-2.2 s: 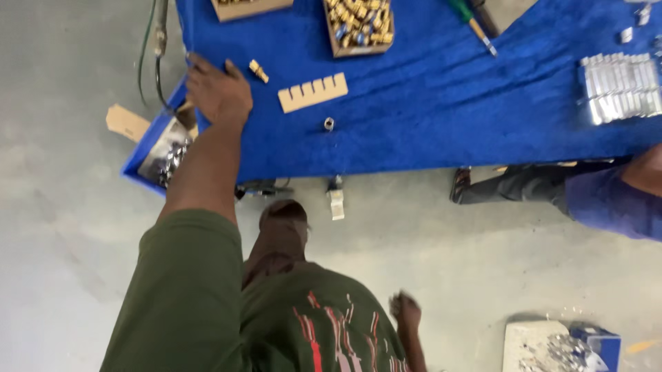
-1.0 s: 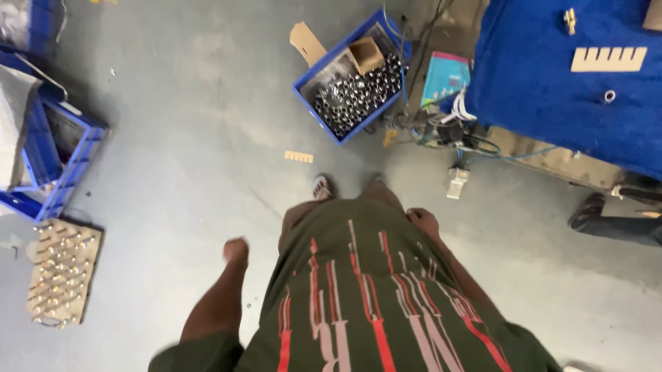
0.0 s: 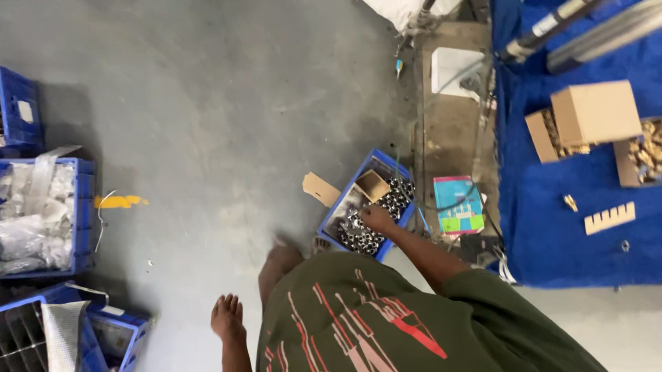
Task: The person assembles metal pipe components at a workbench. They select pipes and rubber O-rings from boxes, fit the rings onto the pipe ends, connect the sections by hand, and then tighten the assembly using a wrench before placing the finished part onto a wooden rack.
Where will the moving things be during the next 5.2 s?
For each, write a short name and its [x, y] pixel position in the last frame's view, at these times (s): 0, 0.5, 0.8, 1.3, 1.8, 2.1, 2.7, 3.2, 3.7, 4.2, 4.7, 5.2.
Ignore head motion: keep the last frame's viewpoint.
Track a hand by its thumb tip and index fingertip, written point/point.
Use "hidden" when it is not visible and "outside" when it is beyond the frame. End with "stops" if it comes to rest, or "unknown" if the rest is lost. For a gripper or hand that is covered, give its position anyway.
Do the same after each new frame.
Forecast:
left hand: [218, 293]/[222, 286] [195, 173]/[202, 180] [174, 82]/[178, 89] outside outside outside outside outside outside outside outside outside
right hand: [356, 211]/[359, 216] [320, 139]/[325, 149] [300, 64]/[304, 79] outside outside outside outside outside outside outside outside outside

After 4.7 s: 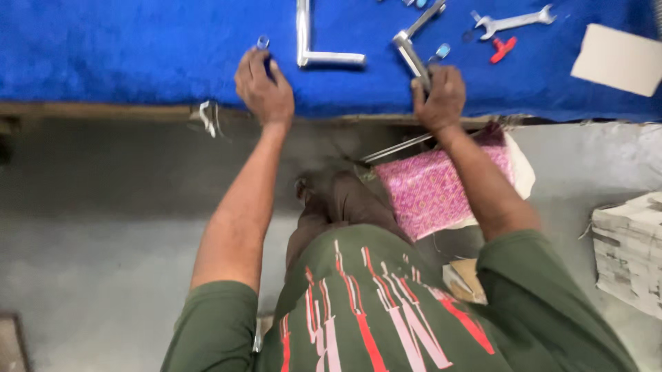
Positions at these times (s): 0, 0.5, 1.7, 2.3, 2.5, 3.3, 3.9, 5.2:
chrome L-shaped faucet pipe: [408, 50] [402, 30] [449, 62] [446, 47] [444, 25] [461, 14] outside [453, 29]
silver open-ended wrench: [515, 22] [515, 22] [515, 22] [515, 22] [517, 13] [520, 59] [627, 7] [527, 76]
left hand: [272, 61]/[263, 49] [278, 53]/[274, 42] [420, 77]/[389, 52] [426, 52]/[450, 32] [417, 21]/[449, 2] [427, 3]/outside outside [418, 15]/[443, 9]
right hand: [414, 81]/[428, 69] [414, 75]/[428, 58] [466, 86]/[455, 80] [553, 6]/outside [535, 22]/[537, 8] [527, 74]/[526, 44] [602, 32]/[593, 29] [535, 70]/[521, 85]

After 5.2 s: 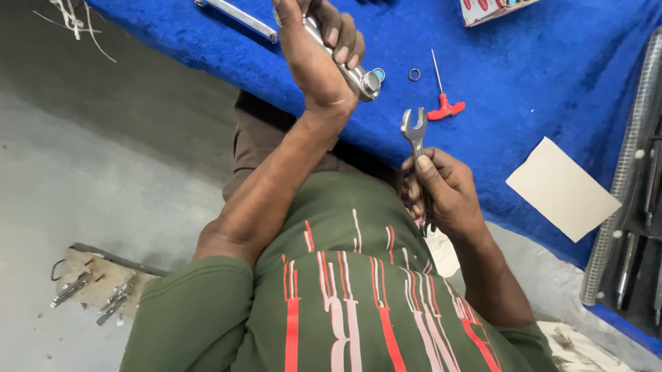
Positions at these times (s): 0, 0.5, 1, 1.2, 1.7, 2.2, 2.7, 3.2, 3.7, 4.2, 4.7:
chrome L-shaped faucet pipe: [329, 50] [339, 18] [389, 16] [411, 43] [349, 46] [372, 79] [361, 23] [343, 44] [378, 79] [381, 81] [374, 67]
silver open-ended wrench: [419, 160] [398, 146] [373, 134] [368, 131] [429, 128] [407, 140] [383, 132] [452, 129] [413, 143] [411, 145] [402, 149]
left hand: outside/[322, 15] [288, 5]/[375, 10] [276, 11]/[343, 51] [312, 33]/[354, 23] outside/[350, 9] [366, 25]/[384, 48] outside/[364, 38] outside/[338, 10] [376, 25]/[397, 49] [384, 34]/[402, 57] [365, 18]/[384, 42]
right hand: [424, 157]/[406, 166] [401, 141]/[380, 155] [378, 131]/[359, 151] [378, 120]/[354, 138] [435, 131]/[426, 159] [412, 138]/[427, 157] [395, 123]/[375, 151] [461, 127]/[439, 161] [417, 142]/[434, 149] [416, 142]/[430, 151] [410, 140]/[406, 171]

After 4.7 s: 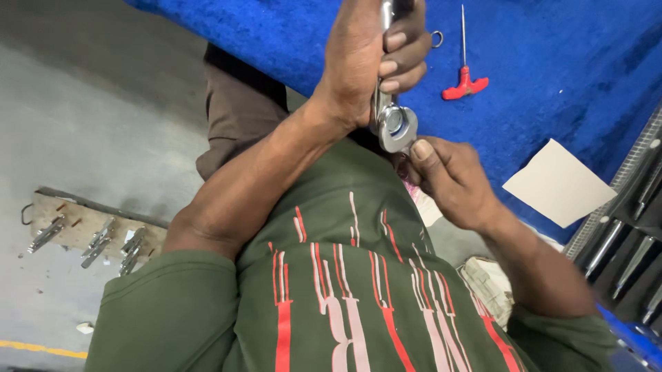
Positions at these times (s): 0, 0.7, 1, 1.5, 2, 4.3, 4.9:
chrome L-shaped faucet pipe: [386, 46] outside outside [454, 87] outside hidden hidden
silver open-ended wrench: [408, 148] [452, 125] [500, 102] hidden hidden [510, 127] [510, 127]
left hand: outside/[402, 12] outside outside [455, 72]/[453, 101] outside [360, 32]/[356, 29] [410, 0]/[401, 2]
right hand: [419, 143]/[410, 173] [465, 130]/[451, 158] [516, 105]/[532, 90] [503, 128]/[536, 92] [512, 23]/outside outside outside

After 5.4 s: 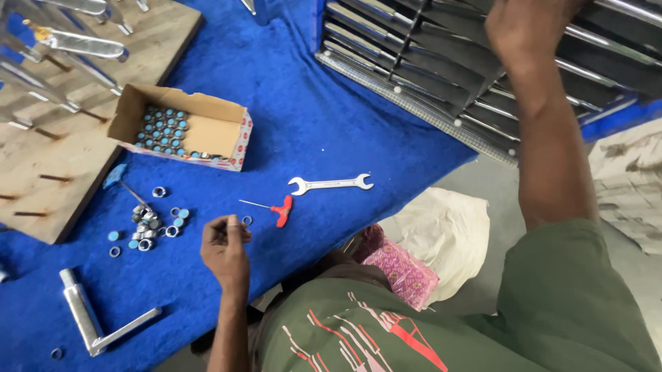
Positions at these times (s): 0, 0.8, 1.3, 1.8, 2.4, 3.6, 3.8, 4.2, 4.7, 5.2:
chrome L-shaped faucet pipe: hidden outside [328, 178] [206, 245] [178, 268] [159, 262] [176, 276] [195, 273] [209, 268] [235, 281]
chrome aerator with blue insert: hidden hidden hidden hidden hidden [250, 246] [243, 266] [235, 290] [238, 292] [243, 279]
left hand: [232, 219]/[232, 220] [256, 201]/[257, 202] [292, 225]/[260, 191] [188, 272]/[208, 258] [162, 290]/[178, 267] [132, 278]/[164, 255] [138, 280]/[167, 257] [160, 270]/[183, 250] [176, 257]/[199, 247] [179, 254]/[201, 253]
right hand: [518, 0]/[518, 0] [514, 11]/outside [355, 171]/[348, 162] [217, 149]/[210, 148] [200, 124]/[194, 118] [253, 246]/[244, 240] [246, 267]/[237, 255] [245, 287]/[230, 282] [243, 287]/[235, 288] [242, 282]/[245, 270]

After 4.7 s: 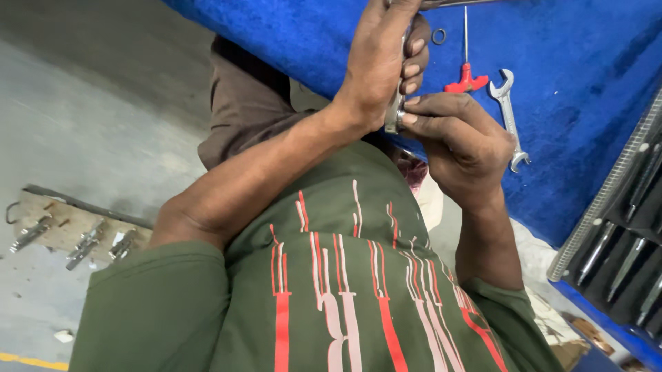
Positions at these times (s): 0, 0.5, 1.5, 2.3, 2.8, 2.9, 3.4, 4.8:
chrome L-shaped faucet pipe: [403, 46] [399, 99] [399, 100] outside outside outside outside outside
chrome aerator with blue insert: [400, 120] [406, 110] [404, 113] [399, 107] [389, 110] [389, 108] [384, 108] hidden
left hand: outside/[430, 11] outside/[422, 21] outside/[430, 13] outside outside outside outside outside/[373, 4]
right hand: [406, 121]/[413, 117] [404, 112]/[419, 105] [405, 119]/[416, 104] [405, 113]/[409, 95] [397, 115]/[399, 98] [396, 114]/[398, 96] [391, 108]/[390, 92] [384, 82]/[390, 94]

